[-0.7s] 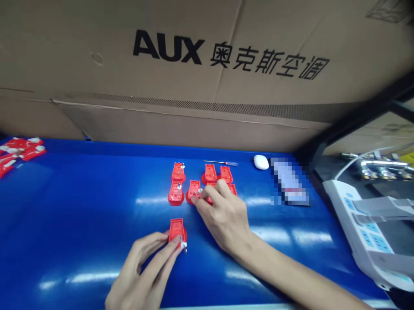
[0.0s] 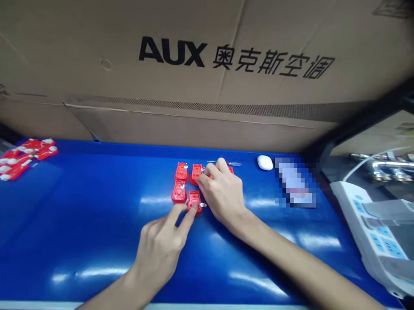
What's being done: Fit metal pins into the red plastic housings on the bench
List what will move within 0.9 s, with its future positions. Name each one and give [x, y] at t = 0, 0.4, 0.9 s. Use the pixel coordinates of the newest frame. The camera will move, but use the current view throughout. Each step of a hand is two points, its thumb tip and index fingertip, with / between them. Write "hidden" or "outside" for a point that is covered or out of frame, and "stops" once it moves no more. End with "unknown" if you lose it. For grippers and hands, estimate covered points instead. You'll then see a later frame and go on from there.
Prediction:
left hand: [179, 218]/[195, 208] [177, 213]/[196, 202] [183, 211]/[198, 200]

